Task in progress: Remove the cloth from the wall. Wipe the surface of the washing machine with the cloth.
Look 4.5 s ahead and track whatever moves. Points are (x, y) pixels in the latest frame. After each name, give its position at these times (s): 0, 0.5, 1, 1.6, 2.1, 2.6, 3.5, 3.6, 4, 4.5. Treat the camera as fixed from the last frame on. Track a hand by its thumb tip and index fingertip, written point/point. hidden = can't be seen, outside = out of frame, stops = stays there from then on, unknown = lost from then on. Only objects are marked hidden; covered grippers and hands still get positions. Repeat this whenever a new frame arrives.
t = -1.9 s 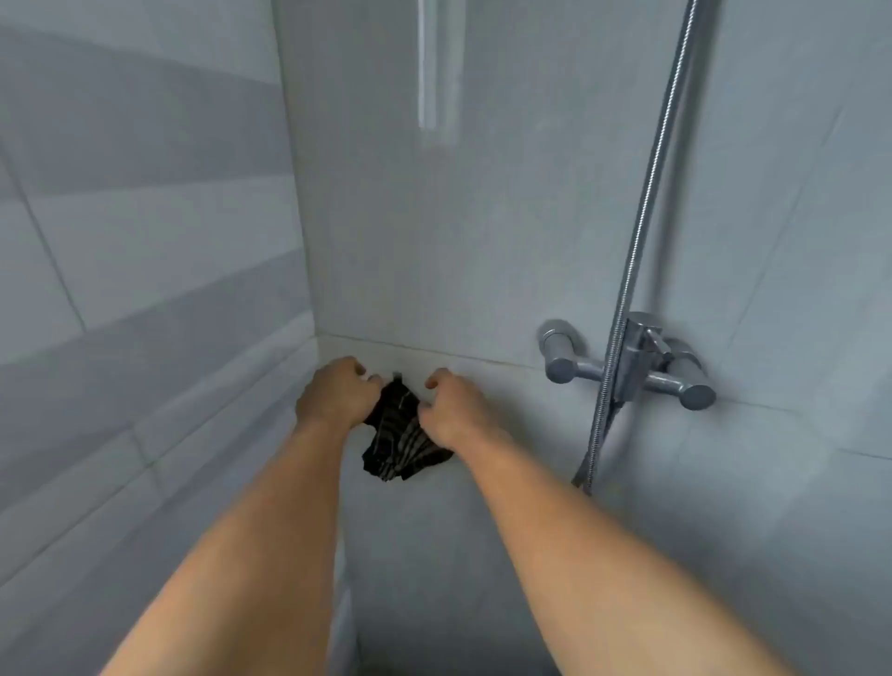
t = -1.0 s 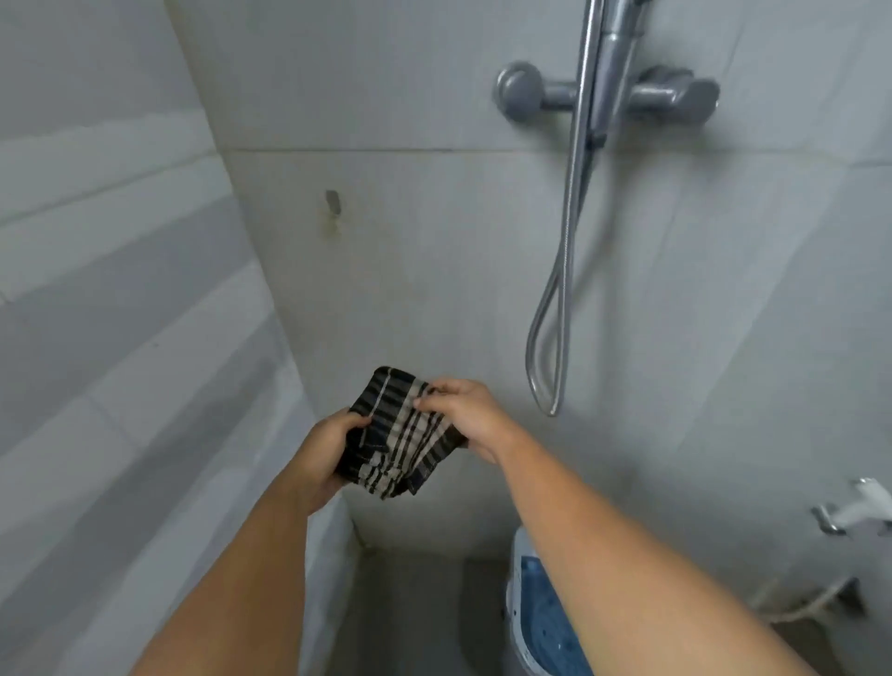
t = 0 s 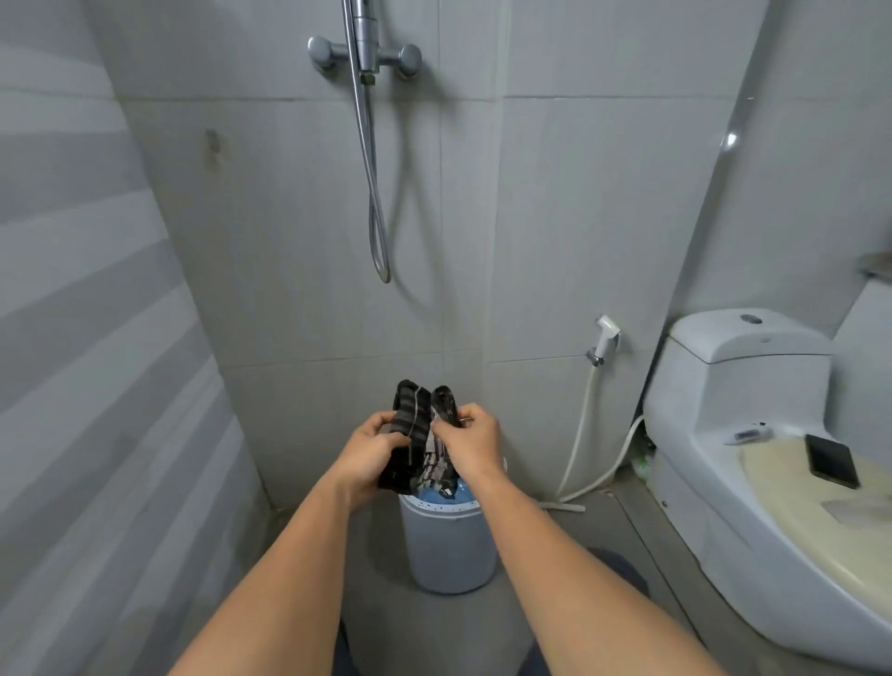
black and beige plaid cloth: (422, 439) (414, 444) (466, 460) (445, 438) (416, 414) (414, 421) (402, 423) (404, 429) (411, 421) (421, 407)
left hand: (406, 446)/(412, 427) (402, 439)/(414, 439) (433, 442)/(424, 463) (385, 493)/(388, 489) (392, 468)/(392, 470) (396, 474)/(399, 470) (396, 475)/(400, 457) stops
right hand: (429, 425)/(441, 426) (441, 416)/(450, 419) (464, 437)/(461, 443) (448, 442)/(442, 434) (408, 428)/(414, 410) (411, 433)/(414, 418) (411, 434)/(404, 421) (416, 439)/(407, 426) (423, 429)/(412, 420) (427, 414)/(421, 404)

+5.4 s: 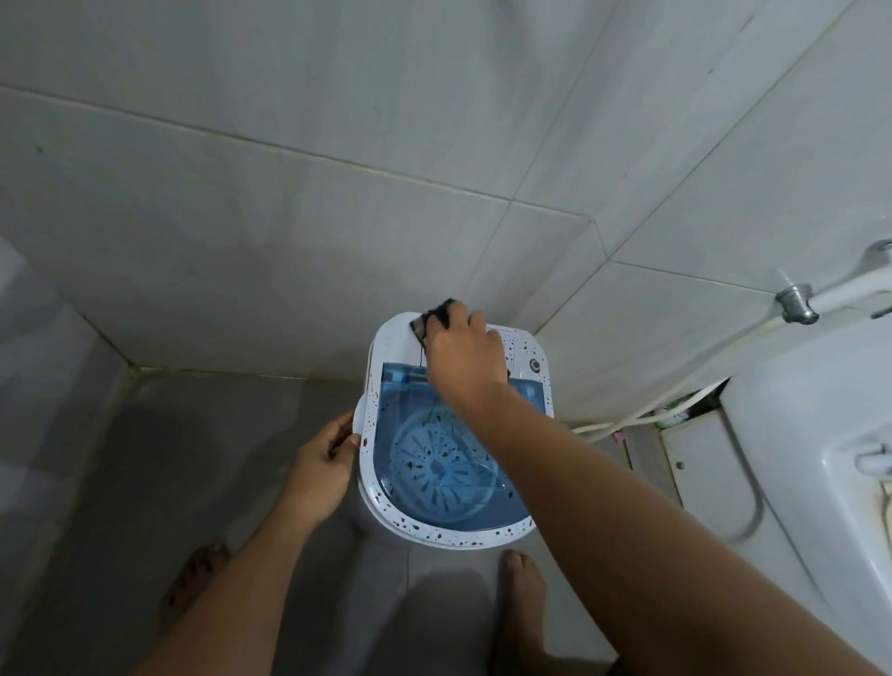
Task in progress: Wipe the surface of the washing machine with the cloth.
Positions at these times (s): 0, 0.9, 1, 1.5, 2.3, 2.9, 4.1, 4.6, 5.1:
black and beige plaid cloth: (436, 322) (422, 314) (375, 333) (389, 317) (404, 336) (413, 373) (496, 322) (506, 351) (511, 339)
right hand: (446, 347)/(442, 320) (423, 337)/(423, 312) (388, 361)/(376, 335) (400, 341)/(392, 321) (351, 369)/(344, 349) (421, 396)/(421, 367) (502, 347)/(494, 325) (509, 378)/(507, 354) (514, 367)/(511, 342)

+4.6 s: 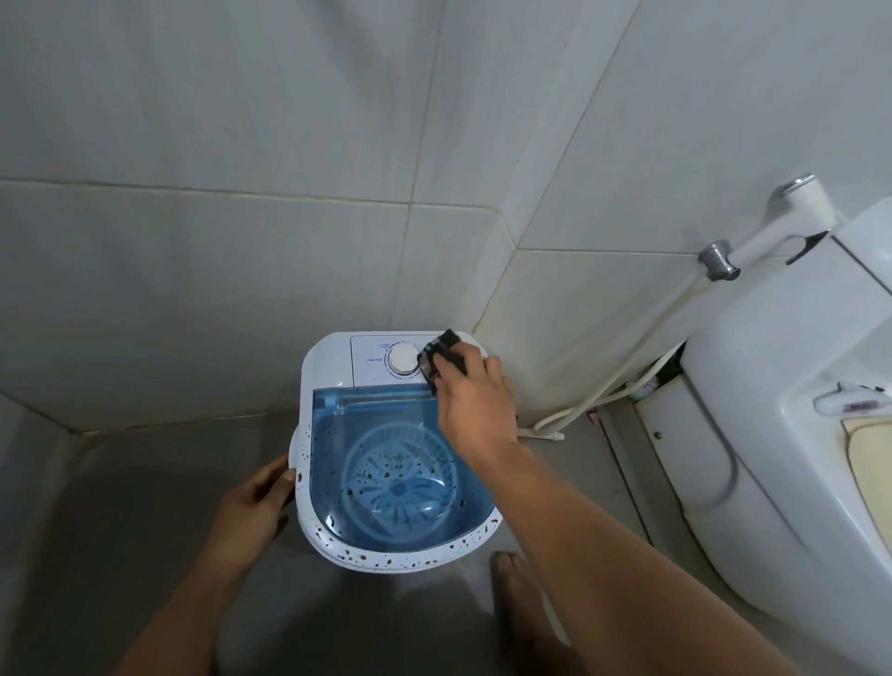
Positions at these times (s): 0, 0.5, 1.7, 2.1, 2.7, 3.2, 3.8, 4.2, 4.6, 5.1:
black and beige plaid cloth: (440, 355) (445, 343) (459, 346) (384, 324) (462, 339) (463, 354) (513, 411) (491, 352) (483, 367) (467, 338)
right hand: (446, 383)/(442, 359) (451, 370)/(445, 346) (398, 332)/(398, 313) (394, 324)/(397, 325) (477, 362)/(465, 344) (476, 384)/(461, 354) (523, 404)/(510, 399) (506, 380)/(489, 355) (491, 385)/(480, 372) (478, 360)/(470, 343)

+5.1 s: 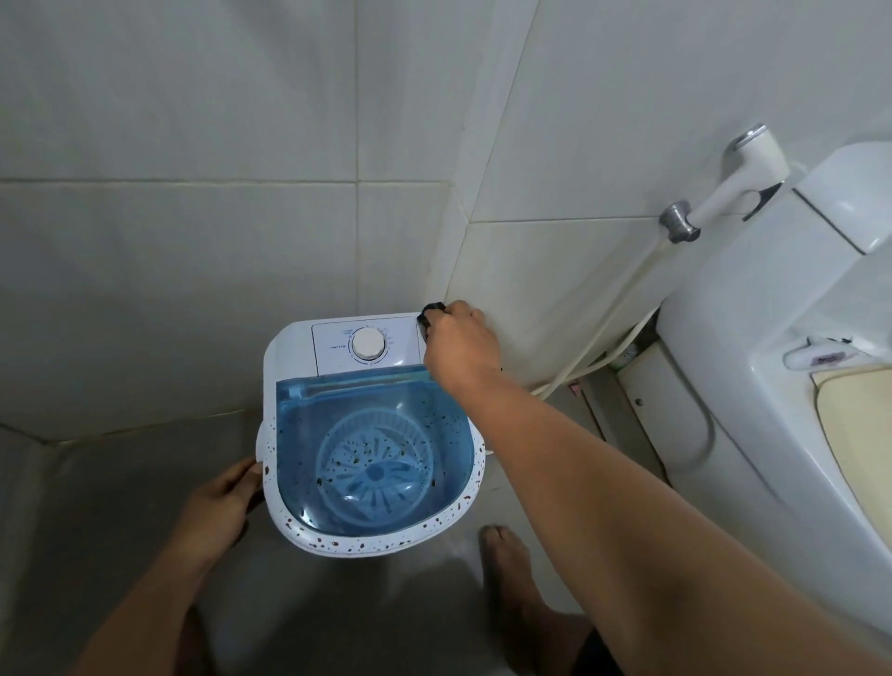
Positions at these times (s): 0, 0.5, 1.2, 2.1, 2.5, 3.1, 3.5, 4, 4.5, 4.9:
black and beige plaid cloth: (432, 318) (439, 318) (488, 446) (474, 526) (471, 503) (423, 557) (406, 544) (298, 570) (291, 557) (267, 446)
left hand: (262, 464)/(271, 451) (264, 466)/(273, 455) (262, 462)/(265, 455) (262, 463)/(271, 453) (263, 463)/(277, 455) (260, 462)/(272, 455) (262, 462)/(275, 453) (265, 465)/(277, 455) (241, 470)/(265, 472) (225, 476)/(265, 464)
right hand: (444, 339)/(437, 323) (454, 338)/(450, 323) (480, 418)/(474, 398) (472, 488)/(472, 459) (472, 465)/(475, 441) (415, 566)/(410, 530) (406, 577)/(384, 544) (286, 558)/(255, 536) (272, 526)/(251, 506) (233, 428)/(249, 407)

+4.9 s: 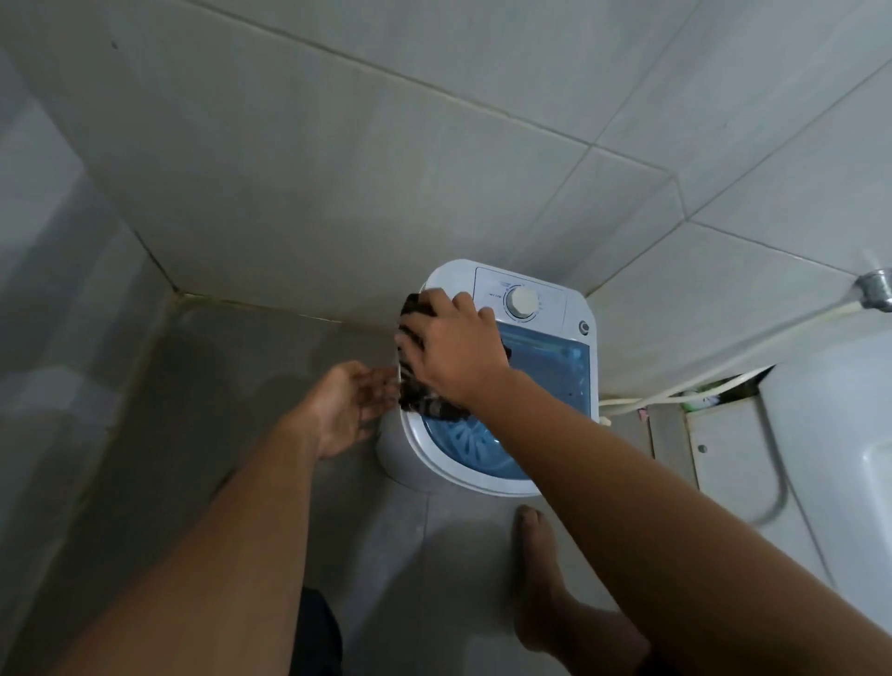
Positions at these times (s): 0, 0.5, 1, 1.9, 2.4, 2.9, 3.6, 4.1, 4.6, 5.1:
black and beige plaid cloth: (418, 362) (466, 306) (459, 322) (530, 397) (448, 408) (448, 401) (462, 355) (568, 413) (552, 464) (485, 503)
left hand: (369, 375)/(402, 378) (383, 380)/(405, 381) (384, 383)/(406, 381) (406, 367)/(413, 378) (412, 372)/(422, 384) (416, 369)/(424, 374) (415, 370)/(421, 377) (415, 372)/(423, 376) (417, 368)/(418, 383) (416, 371)/(417, 383)
right hand: (401, 336)/(408, 322) (461, 288)/(462, 252) (456, 311)/(447, 275) (541, 367)/(551, 345) (447, 406)/(431, 364) (449, 398)/(442, 348) (463, 361)/(456, 313) (579, 384)/(586, 364) (555, 444)/(555, 409) (479, 515)/(476, 461)

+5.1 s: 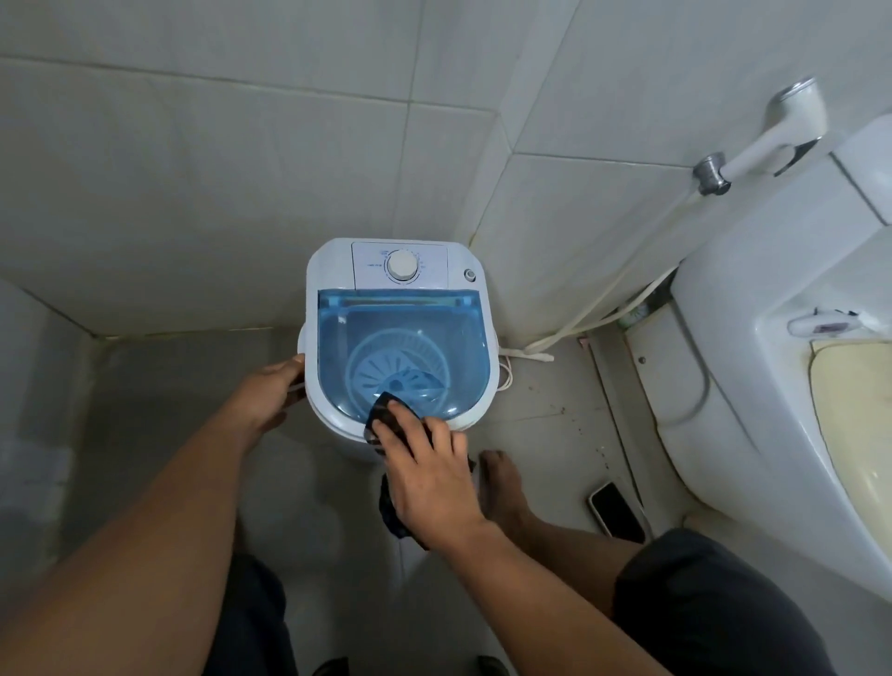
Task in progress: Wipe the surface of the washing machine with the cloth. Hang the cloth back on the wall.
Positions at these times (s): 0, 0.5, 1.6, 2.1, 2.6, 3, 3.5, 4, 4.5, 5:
black and beige plaid cloth: (394, 453) (352, 453) (344, 261) (342, 330) (295, 291) (299, 307) (352, 344) (401, 439) (528, 531) hidden
left hand: (307, 352)/(319, 363) (308, 353)/(322, 367) (306, 361)/(319, 371) (305, 363)/(317, 368) (307, 359)/(318, 367) (307, 363)/(313, 366) (308, 359)/(315, 370) (279, 366)/(280, 379) (597, 573)/(567, 457) unknown
right hand: (392, 465)/(378, 418) (358, 472)/(335, 427) (347, 240)/(344, 211) (334, 317)/(315, 286) (289, 276)/(295, 262) (280, 304)/(287, 292) (347, 330)/(329, 302) (397, 436)/(382, 386) (497, 419)/(563, 306) unknown

